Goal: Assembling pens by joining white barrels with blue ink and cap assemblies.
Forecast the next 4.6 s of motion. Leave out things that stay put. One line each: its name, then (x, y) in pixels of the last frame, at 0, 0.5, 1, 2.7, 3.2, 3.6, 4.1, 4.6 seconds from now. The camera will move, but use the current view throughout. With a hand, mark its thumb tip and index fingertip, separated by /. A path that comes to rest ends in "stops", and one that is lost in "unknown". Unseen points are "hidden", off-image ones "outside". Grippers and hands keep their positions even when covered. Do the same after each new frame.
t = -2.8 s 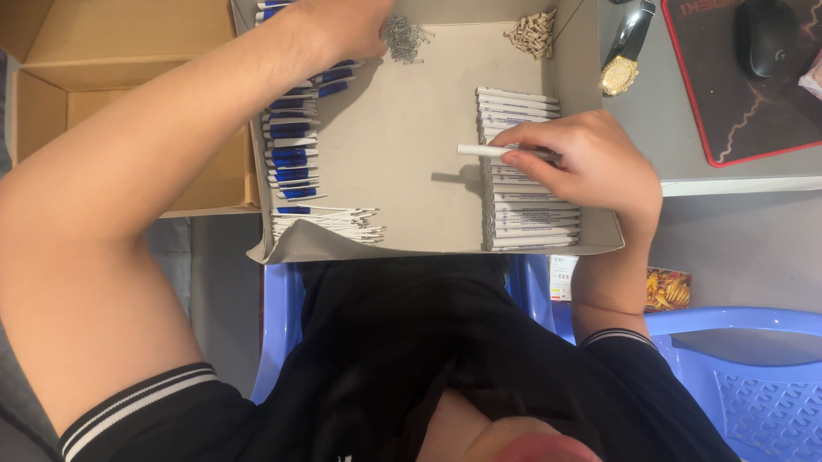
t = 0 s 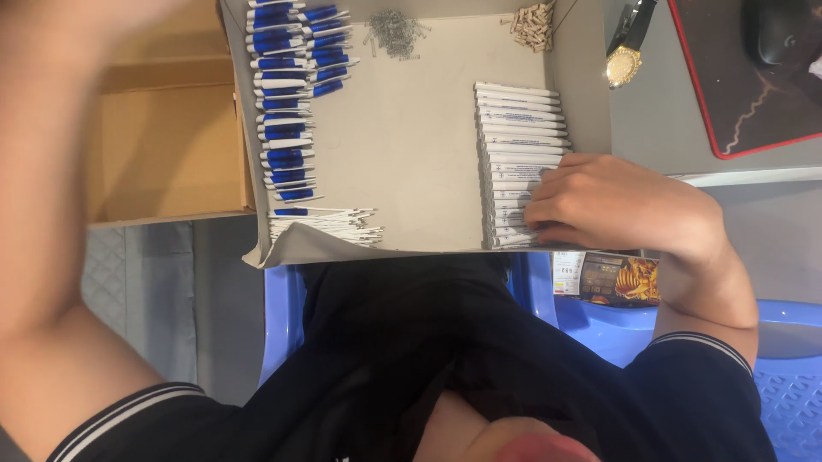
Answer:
white printed pen barrel: hidden hidden hidden hidden (430, 142) (461, 183) (468, 168) (466, 164)
blue pen cap with white clip: hidden hidden hidden hidden (338, 138) (385, 171) (397, 163) (394, 160)
right hand: (537, 243)/(559, 231) (536, 241)/(569, 235) (535, 241)/(582, 242) (519, 208)/(525, 220) (521, 204)/(527, 220) (518, 201)/(518, 210) (512, 186)/(520, 181) (511, 172)/(522, 185)

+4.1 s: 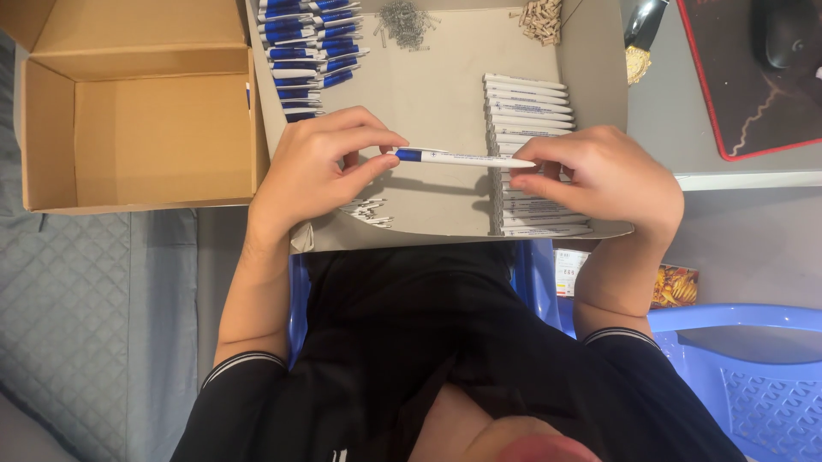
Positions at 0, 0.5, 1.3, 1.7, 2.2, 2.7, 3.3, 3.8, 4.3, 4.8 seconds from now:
left hand: (397, 155)/(403, 151) (394, 158)/(405, 140) (399, 168)/(401, 156) (400, 168)/(402, 158) (399, 164)/(406, 158) (401, 168)/(402, 160) (398, 170)/(408, 153) (400, 171)/(409, 158) (402, 175)/(411, 165) (403, 175)/(418, 164)
right hand: (519, 180)/(527, 176) (519, 166)/(529, 179) (523, 151)/(529, 185) (523, 153)/(545, 188) (515, 161)/(549, 185) (523, 151)/(552, 189) (517, 153)/(546, 191) (519, 151)/(554, 181) stops

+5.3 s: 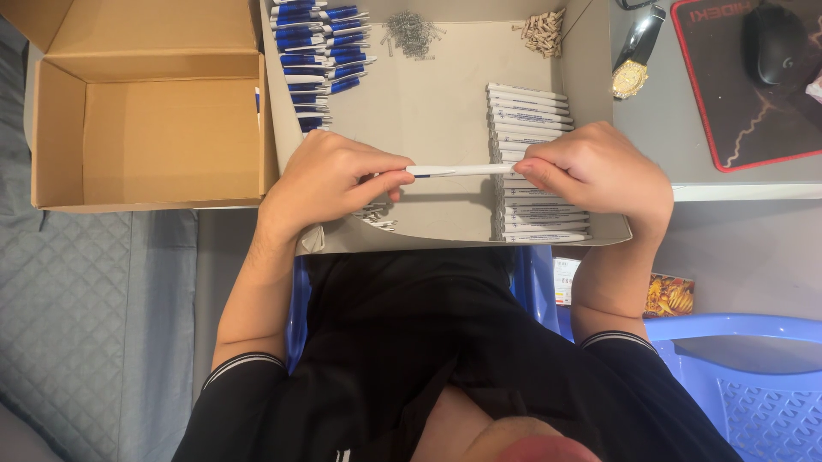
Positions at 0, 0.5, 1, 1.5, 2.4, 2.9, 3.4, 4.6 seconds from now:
left hand: (405, 177)/(422, 176) (402, 173)/(411, 184) (404, 172)/(398, 192) (403, 168)/(385, 195) (407, 185)/(399, 180) (410, 180)/(407, 183) (412, 176)/(384, 197) (413, 170)/(384, 202)
right hand: (520, 157)/(559, 184) (519, 156)/(550, 186) (518, 163)/(538, 184) (519, 168)/(524, 178) (522, 157)/(534, 184) (522, 156)/(533, 183) (522, 160)/(534, 181) (522, 168)/(524, 174)

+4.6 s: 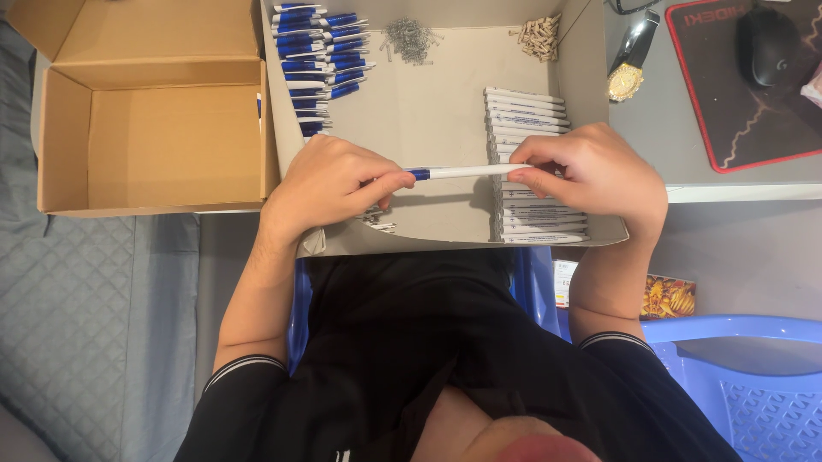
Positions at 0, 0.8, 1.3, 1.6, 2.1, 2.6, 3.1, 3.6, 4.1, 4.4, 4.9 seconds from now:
left hand: (413, 173)/(384, 205) (412, 173)/(386, 203) (412, 175)/(386, 202) (412, 172)/(387, 204) (412, 171)/(385, 204) (413, 167)/(385, 203) (412, 163)/(382, 205) (407, 184)/(408, 173) (404, 174)/(414, 167) (407, 172)/(405, 180) (406, 169)/(393, 190)
right hand: (520, 170)/(523, 176) (519, 173)/(522, 177) (518, 172)/(522, 177) (520, 170)/(524, 176) (520, 172)/(523, 176) (518, 170)/(523, 176) (519, 173)/(523, 172) (522, 164)/(528, 178) (519, 159)/(530, 181) (519, 156)/(536, 187) (520, 157)/(528, 177)

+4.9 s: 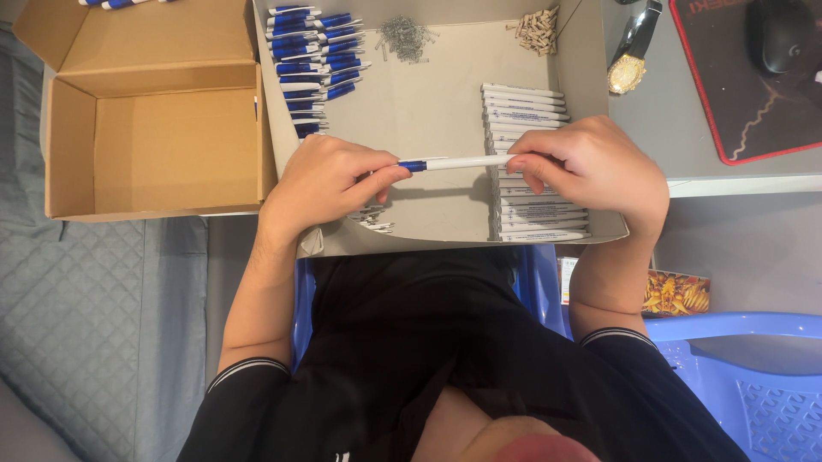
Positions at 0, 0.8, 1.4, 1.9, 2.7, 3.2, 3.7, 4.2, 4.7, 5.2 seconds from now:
left hand: (399, 168)/(388, 190) (404, 162)/(383, 201) (405, 179)/(403, 177) (396, 175)/(409, 154) (398, 174)/(408, 165) (398, 171)/(409, 171) (398, 167)/(405, 176) (398, 166)/(405, 178) (405, 182)/(412, 161) (400, 175)/(411, 159)
right hand: (516, 154)/(525, 174) (519, 162)/(514, 161) (521, 157)/(519, 165) (518, 148)/(533, 177) (518, 151)/(525, 172) (521, 157)/(516, 162) (522, 161)/(517, 158) (523, 158)/(517, 154) (520, 148)/(531, 176) (519, 150)/(533, 180)

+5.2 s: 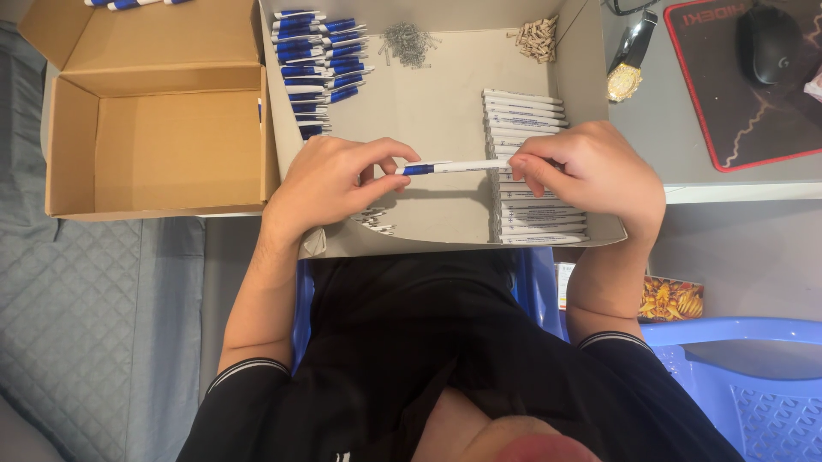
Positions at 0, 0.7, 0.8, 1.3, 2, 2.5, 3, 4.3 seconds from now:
white printed pen barrel: (485, 164) (485, 164) (485, 163) (485, 162) (487, 160) (490, 146) (496, 128) (489, 142)
blue pen cap with white clip: (417, 169) (416, 168) (416, 165) (416, 166) (419, 165) (409, 147) (394, 92) (349, 116)
left hand: (402, 178)/(413, 162) (403, 174)/(413, 166) (403, 173)/(413, 166) (401, 171)/(412, 167) (397, 165)/(397, 186) (394, 148)/(403, 154) (379, 102)/(391, 86) (316, 101)/(331, 116)
right hand: (519, 154)/(533, 184) (522, 161)/(520, 172) (522, 161)/(519, 169) (523, 163)/(517, 163) (524, 162)/(518, 159) (524, 148)/(518, 158) (532, 143)/(529, 153) (526, 150)/(530, 168)

